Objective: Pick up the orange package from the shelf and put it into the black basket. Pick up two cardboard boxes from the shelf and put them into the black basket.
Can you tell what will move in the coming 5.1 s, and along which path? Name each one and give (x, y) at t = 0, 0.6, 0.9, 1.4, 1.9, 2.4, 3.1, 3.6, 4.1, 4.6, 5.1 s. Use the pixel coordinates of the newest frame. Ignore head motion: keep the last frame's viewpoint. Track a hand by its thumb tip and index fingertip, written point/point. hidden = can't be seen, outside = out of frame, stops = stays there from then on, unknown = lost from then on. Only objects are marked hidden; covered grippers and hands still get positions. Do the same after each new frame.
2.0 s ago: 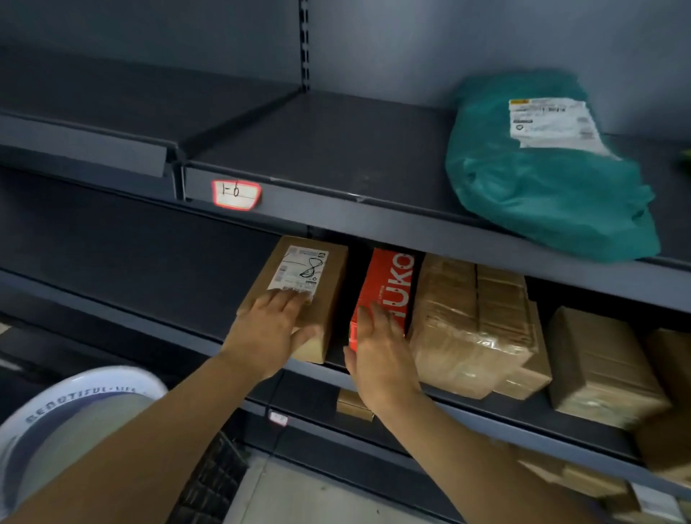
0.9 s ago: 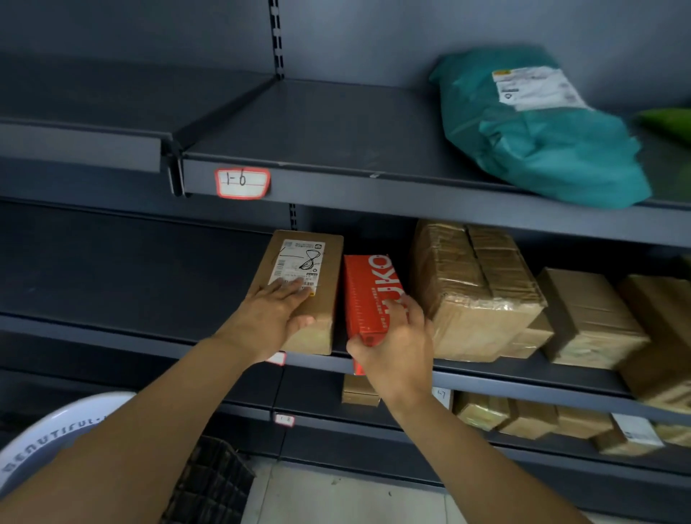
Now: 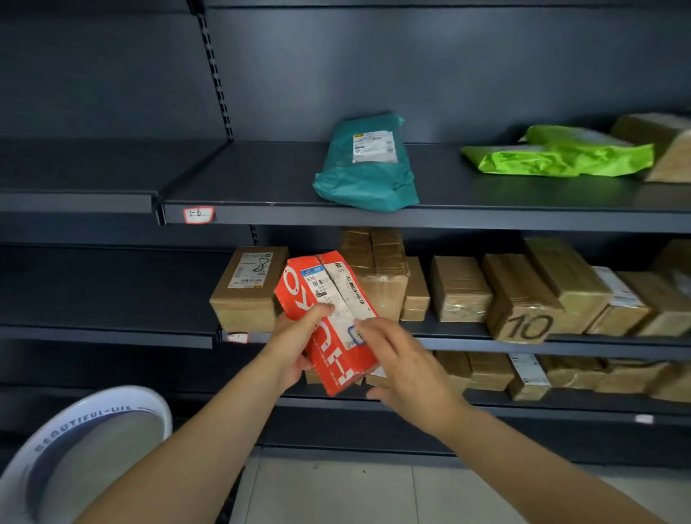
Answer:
orange package box: (327, 321) outside outside outside hidden hidden hidden outside outside hidden hidden
left hand: (337, 310)/(328, 305) (618, 369)/(567, 295) outside outside unknown
right hand: (364, 392)/(355, 321) (652, 379)/(631, 360) outside outside unknown

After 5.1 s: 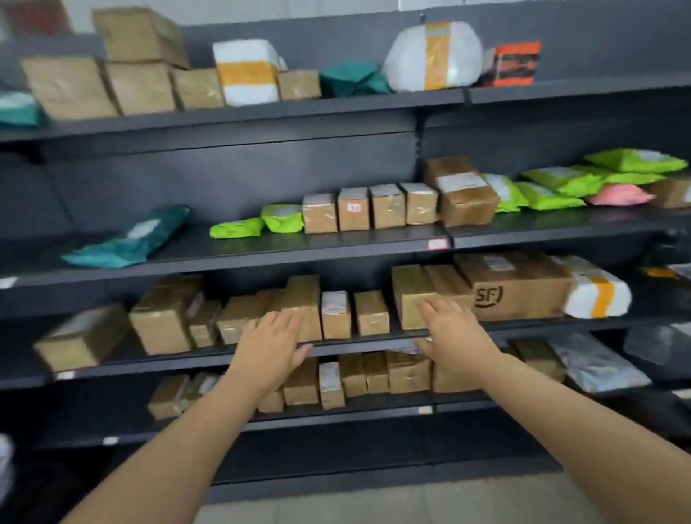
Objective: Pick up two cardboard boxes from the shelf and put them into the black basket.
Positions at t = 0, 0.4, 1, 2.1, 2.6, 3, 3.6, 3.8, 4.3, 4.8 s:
large taped cardboard box marked 1-7: (165, 313) (165, 313) (165, 313) (127, 312) (121, 318) (119, 317) (114, 317) stops
slim cardboard box with red-bordered sticker: (204, 323) (204, 323) (204, 323) (204, 323) (204, 323) (204, 323) (204, 323) (204, 323) (203, 317) (185, 331)
left hand: (314, 335)/(304, 298) (134, 360)/(126, 334) (102, 359)/(92, 337) (114, 314)/(114, 299) (102, 324)/(103, 330) (97, 341)/(93, 336) (95, 330)/(105, 315) (114, 326)/(117, 315) (129, 335)/(132, 324) (130, 333)/(132, 321)
right hand: (412, 334)/(411, 293) (228, 337)/(230, 304) (181, 324)/(185, 299) (128, 331)/(145, 305) (133, 318)/(149, 310) (139, 330)/(154, 327) (134, 326)/(147, 321) (157, 321)/(174, 312) (188, 330)/(210, 315) (169, 347)/(191, 323)

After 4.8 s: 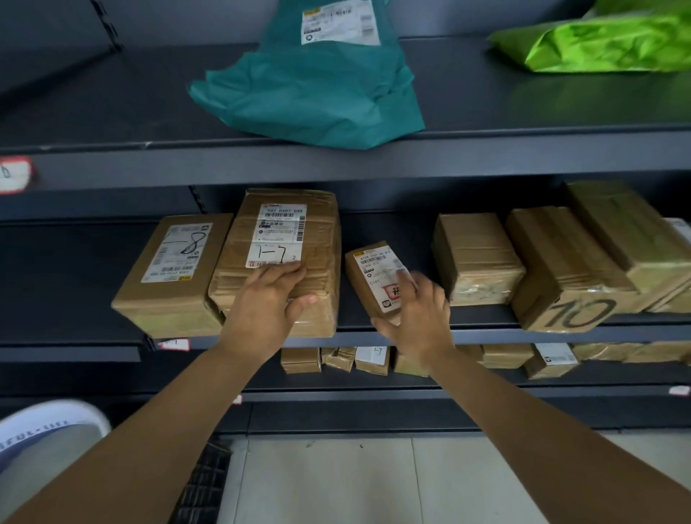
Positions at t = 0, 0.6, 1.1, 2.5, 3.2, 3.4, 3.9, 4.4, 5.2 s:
slim cardboard box with red-bordered sticker: (379, 280) (394, 270) (396, 254) (357, 237) (297, 247) (302, 248) (415, 272) (409, 276) (424, 288)
short cardboard box with white label: (476, 258) (476, 258) (478, 254) (426, 268) (383, 274) (377, 274) (353, 260) stops
cardboard box marked 10: (561, 268) (561, 268) (561, 268) (561, 268) (561, 268) (561, 268) (563, 261) (515, 268) (521, 282)
left hand: (311, 297)/(300, 267) (339, 278)/(321, 256) (411, 271)/(369, 237) (364, 240)/(336, 217) (285, 248)/(290, 252) (289, 245)/(290, 247) (413, 270)/(399, 265) (412, 278)/(389, 272) (432, 294)/(401, 280)
right hand: (373, 318)/(400, 269) (387, 314)/(424, 281) (464, 276)/(497, 248) (429, 320)/(463, 255) (376, 307)/(394, 263) (365, 307)/(383, 259) (545, 293)/(593, 258) (522, 345)/(509, 298) (539, 338)/(589, 270)

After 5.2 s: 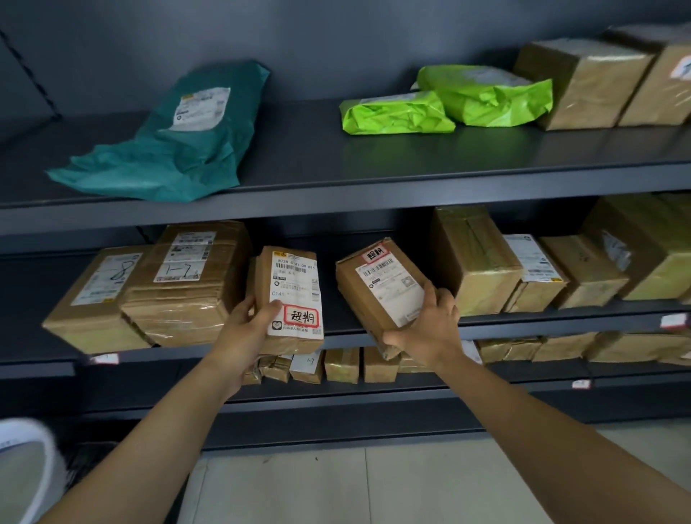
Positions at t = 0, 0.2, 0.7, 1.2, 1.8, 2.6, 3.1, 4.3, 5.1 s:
slim cardboard box with red-bordered sticker: (289, 299) (309, 302) (532, 382) hidden hidden outside outside outside outside
cardboard box marked 10: (385, 292) (401, 306) outside hidden hidden hidden hidden hidden hidden
left hand: (280, 302)/(270, 294) (296, 309)/(280, 294) (518, 400)/(495, 352) unknown
right hand: (381, 335)/(427, 279) (398, 357)/(457, 293) outside unknown

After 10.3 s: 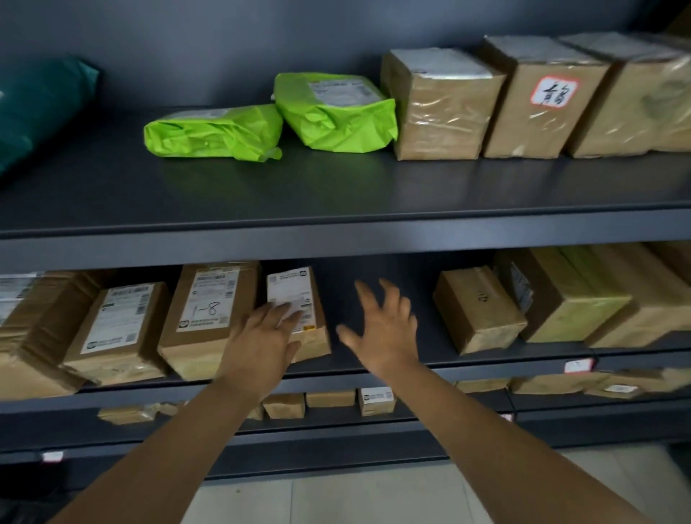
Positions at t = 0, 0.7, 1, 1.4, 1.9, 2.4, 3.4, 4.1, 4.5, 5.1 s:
small cardboard box with yellow-cornered label: (478, 308) (438, 303) (402, 307) (388, 305) (366, 305) (369, 309) (381, 309) stops
cardboard box with yellowish tape: (561, 291) (561, 291) (561, 291) (561, 291) (561, 291) (561, 291) (522, 284) (467, 300) (444, 303) (445, 300)
left hand: (295, 345)/(297, 312) (311, 330)/(323, 303) (311, 331)/(323, 301) (309, 330)/(322, 298) (306, 333)/(322, 302) (361, 333)/(358, 311) (410, 369)/(402, 337) (425, 335)/(405, 302) (425, 339)/(406, 306) (437, 323)/(454, 294)
right hand: (339, 323)/(359, 274) (443, 352)/(463, 295) (399, 363)/(412, 311) (394, 342)/(413, 292) (350, 338)/(382, 309) (446, 322)/(466, 283) (528, 324)/(536, 283) (497, 305)/(517, 283) (470, 311)/(494, 290) (576, 311)/(586, 290)

